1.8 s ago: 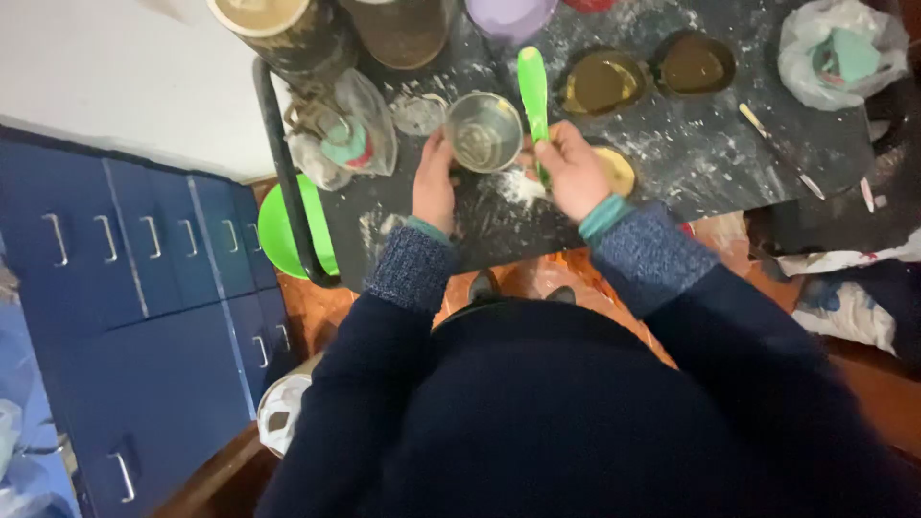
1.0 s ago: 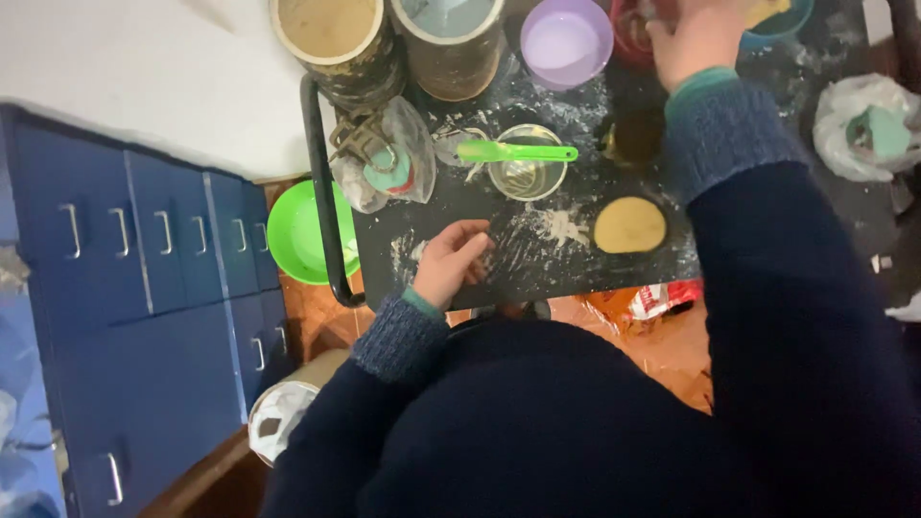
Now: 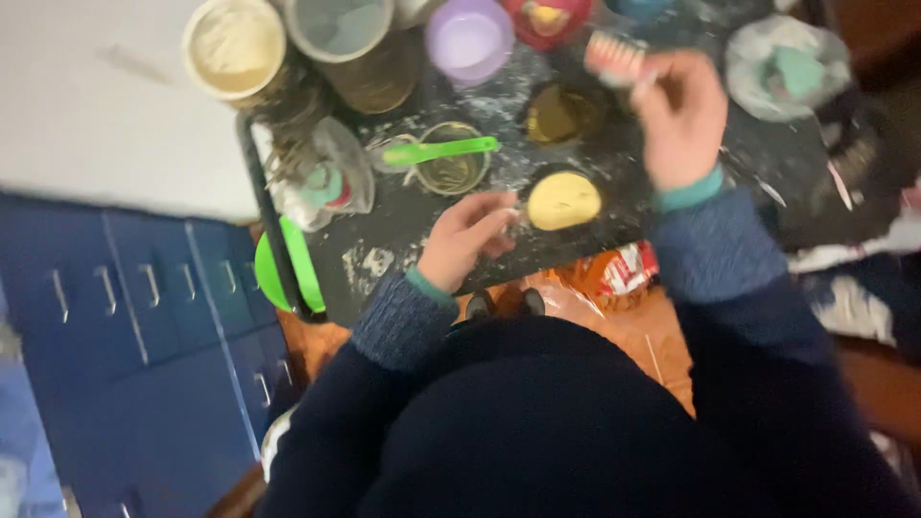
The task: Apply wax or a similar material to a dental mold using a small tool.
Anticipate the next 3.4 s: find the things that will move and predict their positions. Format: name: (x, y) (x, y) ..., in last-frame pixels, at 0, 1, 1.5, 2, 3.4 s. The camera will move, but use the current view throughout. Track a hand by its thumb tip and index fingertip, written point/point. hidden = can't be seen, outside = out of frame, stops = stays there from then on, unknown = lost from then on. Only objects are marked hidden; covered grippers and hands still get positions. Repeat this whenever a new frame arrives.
denture on gray-green cast: (616, 59) (779, 329) (749, 264) (682, 246) (547, 236)
left hand: (503, 213)/(513, 197) (775, 358)/(804, 318) unknown
right hand: (641, 87)/(651, 73) (768, 337)/(785, 323) (762, 271)/(775, 256) (693, 249)/(698, 234) (554, 230)/(557, 212)

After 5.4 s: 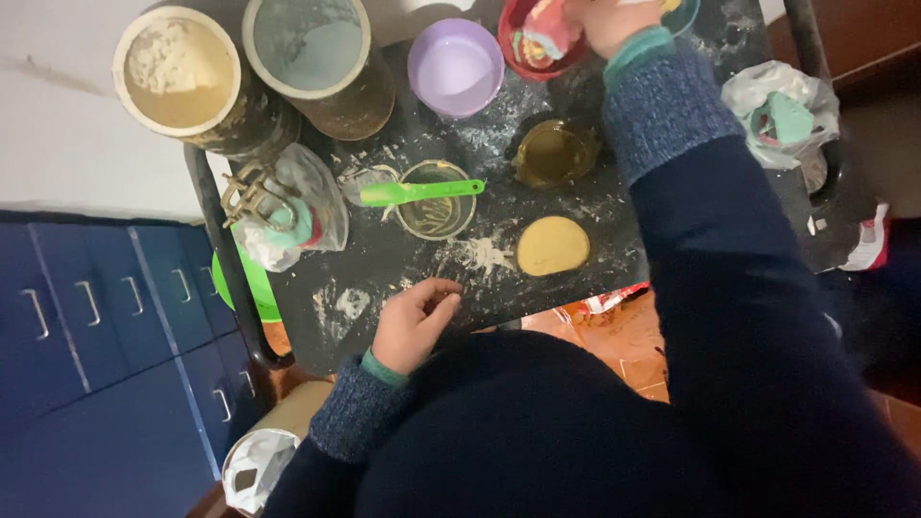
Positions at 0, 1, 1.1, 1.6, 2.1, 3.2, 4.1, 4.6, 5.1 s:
denture on gray-green cast: (550, 27) (603, 9) (605, 8) (542, 32) (547, 40) (547, 40) (547, 40) hidden hidden
denture on yellow cast: (671, 6) (671, 6) (671, 6) (671, 6) hidden (640, 32) outside (842, 192) (699, 352)
left hand: (454, 300)/(455, 291) (458, 298)/(458, 287) (458, 297)/(458, 287) (455, 295)/(455, 285) (451, 300)/(453, 290) (453, 301)/(455, 292) (491, 260)/(490, 245) (597, 58)/(588, 35) (654, 60)/(647, 47)
right hand: (564, 10)/(572, 14) outside/(583, 4) outside/(586, 2) (565, 5)/outside outside outside outside (835, 208)/(822, 190) (702, 360)/(719, 354)

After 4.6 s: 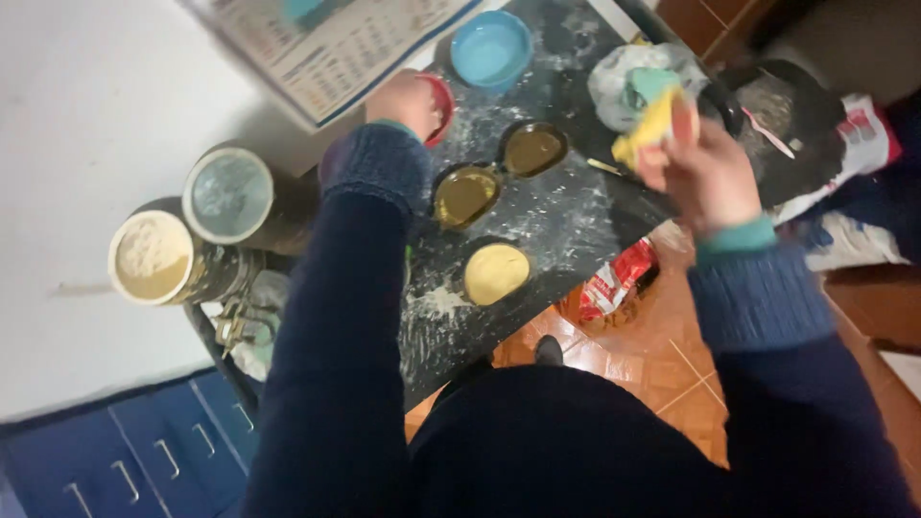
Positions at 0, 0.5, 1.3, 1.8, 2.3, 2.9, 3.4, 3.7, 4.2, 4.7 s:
denture on yellow cast: (662, 127) (677, 304) (677, 307) (598, 278) (486, 295) (491, 301) (497, 298) (494, 298) (493, 298) (508, 298)
dental flask filled with yellow plaster: (497, 273) (497, 273) (497, 273) (497, 273) (497, 273) (497, 273) (497, 273) (497, 273) (497, 273) (513, 289)
left hand: (438, 109)/(422, 97) (479, 90)/(470, 83) (497, 189)/(503, 181) (470, 391)/(467, 369) (477, 421)/(466, 396) (511, 345)/(485, 307) (508, 337)/(491, 308) (507, 337)/(491, 307) (506, 338)/(490, 307) (543, 372)/(448, 305)
right hand: (672, 139)/(659, 127) (684, 311)/(697, 298) (685, 319)/(701, 304) (619, 271)/(613, 252) (495, 274)/(486, 261) (533, 280)/(522, 272) (534, 295)/(523, 283) (534, 293)/(521, 282) (531, 290)/(520, 280) (566, 261)/(559, 247)

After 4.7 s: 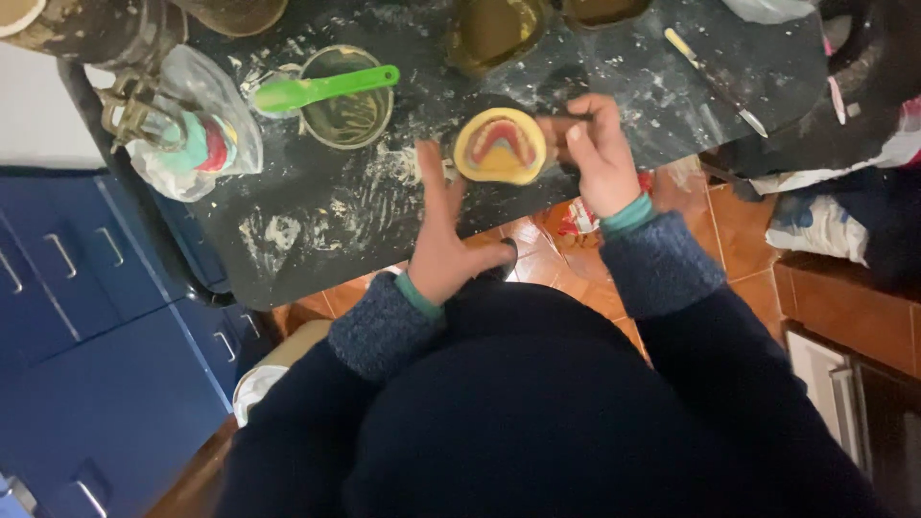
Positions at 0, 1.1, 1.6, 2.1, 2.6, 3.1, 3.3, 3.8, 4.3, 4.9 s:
denture on yellow cast: (501, 145) (495, 166) stops
dental flask filled with yellow plaster: (501, 147) (483, 168) stops
small wax knife: (715, 82) (685, 64) (560, 128) (554, 147) (537, 193) (503, 200) (455, 161) (425, 125) (550, 158) (557, 214)
left hand: (511, 247)/(420, 142) (454, 222)/(405, 147) (458, 208)/(411, 117) (466, 194)/(429, 103) (458, 197)/(415, 109) (379, 216)/(315, 120) (339, 164)/(241, 40) (378, 125)/(336, 5) (442, 197)/(444, 108) (493, 208)/(488, 133)
right hand: (575, 129)/(571, 110) (697, 86)/(699, 57) (557, 136)/(551, 116) (554, 150)/(548, 140) (532, 196)/(527, 184) (500, 198)/(499, 187) (458, 158)/(457, 146) (450, 132)/(447, 119) (547, 168)/(546, 150) (557, 223)/(552, 205)

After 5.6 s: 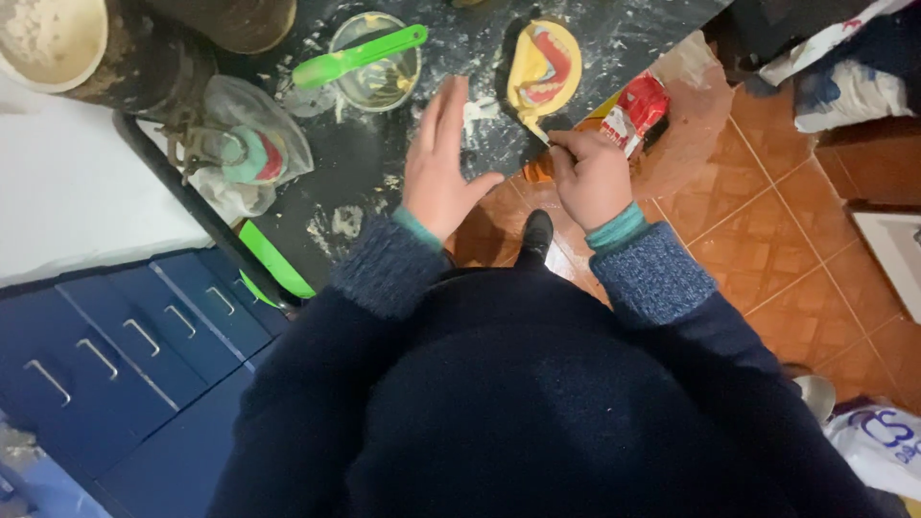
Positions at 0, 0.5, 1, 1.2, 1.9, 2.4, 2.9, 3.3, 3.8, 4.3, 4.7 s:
small wax knife: (561, 150) (412, 90) outside (603, 28) (585, 52) (571, 49) (575, 51) (575, 53) (593, 43) (577, 55) (575, 55)
left hand: (497, 180)/(451, 76) (414, 123)/(342, 3) (459, 135)/(407, 40) (543, 160)/(492, 66) (543, 160)/(526, 105) (547, 154)/(530, 104) (549, 152)/(533, 102) (549, 152)/(534, 102) (552, 155)/(522, 106) (551, 154)/(530, 106) (552, 154)/(531, 106)
right hand: (557, 149)/(554, 135) (428, 104)/(415, 91) outside (602, 17)/(592, 31) (573, 70)/(568, 48) (556, 83)/(553, 51) (560, 82)/(557, 52) (560, 81)/(559, 48) (577, 61)/(569, 41) (560, 82)/(555, 55) (561, 82)/(554, 55)

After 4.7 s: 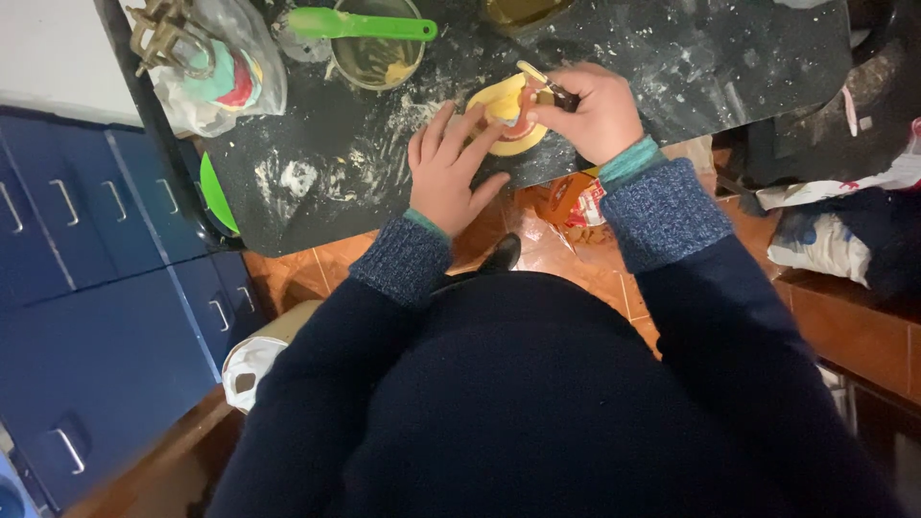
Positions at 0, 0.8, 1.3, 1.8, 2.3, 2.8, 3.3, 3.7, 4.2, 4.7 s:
small wax knife: (557, 92) (582, 102) (577, 138) (520, 168) (392, 46) (574, 94) (549, 132) (563, 159) (547, 179) (485, 154)
left hand: (504, 178)/(497, 124) (504, 186)/(505, 129) (500, 190)/(502, 134) (471, 200)/(466, 121) (377, 77)/outside (402, 109)/outside (459, 155)/(464, 61) (497, 174)/(495, 91) (489, 184)/(494, 90) (381, 119)/outside
right hand: (535, 113)/(538, 84) (584, 111)/(579, 97) (578, 147)/(574, 132) (516, 175)/(514, 160) (406, 69)/(397, 44) (559, 104)/(561, 86) (544, 141)/(544, 119) (561, 174)/(561, 152) (541, 188)/(545, 170) (485, 155)/(481, 140)

